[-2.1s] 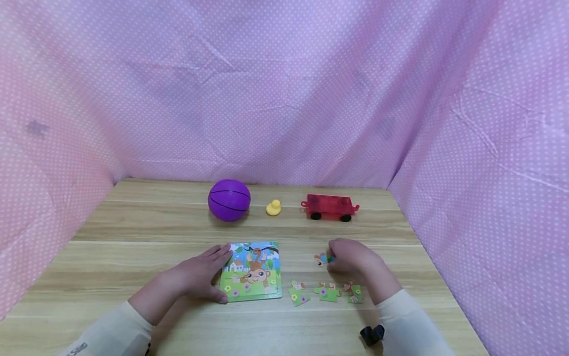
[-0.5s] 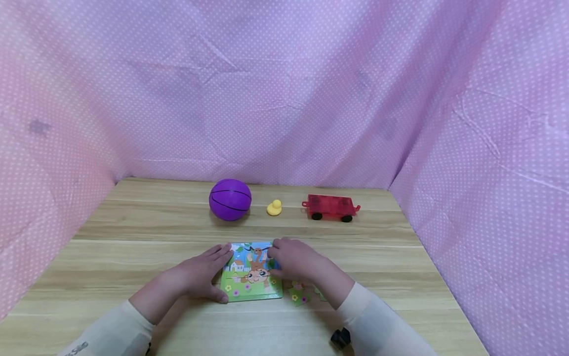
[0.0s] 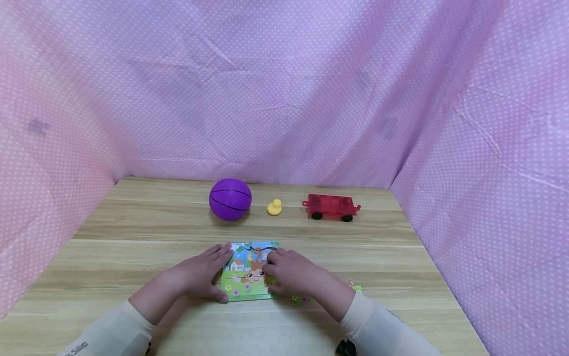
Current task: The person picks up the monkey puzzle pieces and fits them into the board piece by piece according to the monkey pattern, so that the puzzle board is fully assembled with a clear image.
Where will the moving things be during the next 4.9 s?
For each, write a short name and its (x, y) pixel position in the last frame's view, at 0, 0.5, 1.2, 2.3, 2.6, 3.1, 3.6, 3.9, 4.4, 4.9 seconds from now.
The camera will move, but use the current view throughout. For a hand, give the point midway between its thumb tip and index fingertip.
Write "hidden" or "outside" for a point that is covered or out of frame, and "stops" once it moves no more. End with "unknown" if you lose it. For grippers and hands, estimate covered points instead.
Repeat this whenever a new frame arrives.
green corner puzzle piece with two flowers: (300, 296) (300, 296) (298, 294) (270, 288) (254, 286) (233, 286) stops
right hand: (262, 284) (262, 283) (294, 297) (270, 290) (254, 288) (240, 287) (235, 290) stops

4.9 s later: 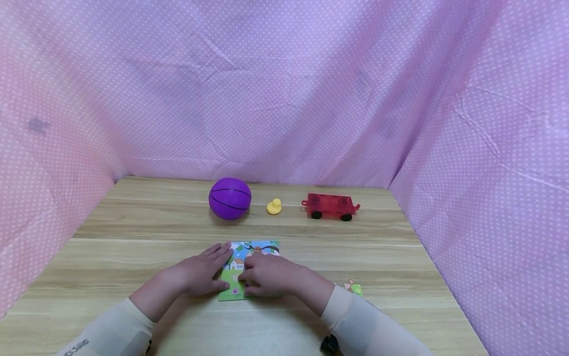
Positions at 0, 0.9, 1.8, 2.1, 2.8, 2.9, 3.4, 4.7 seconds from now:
green edge puzzle piece with pink flower: hidden (328, 291) (316, 285) (309, 283) (287, 279) (280, 277) (252, 284) (251, 287)
right hand: (237, 292) (301, 266) (315, 287) (307, 286) (284, 281) (278, 280) (252, 286) (246, 290)

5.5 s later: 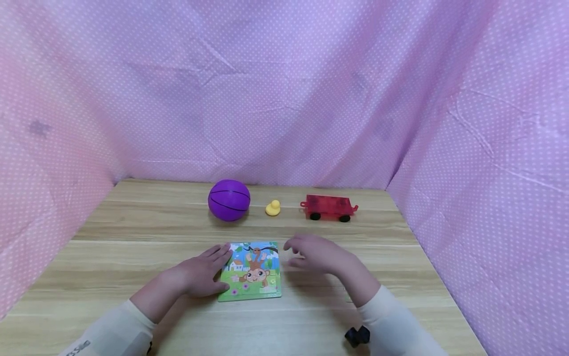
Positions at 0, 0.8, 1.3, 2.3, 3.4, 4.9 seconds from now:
green corner puzzle piece with monkey ear: (352, 291) (352, 291) (343, 282) (300, 277) (270, 281) hidden
right hand: (283, 261) (343, 280) (342, 288) (297, 270) (264, 274) unknown

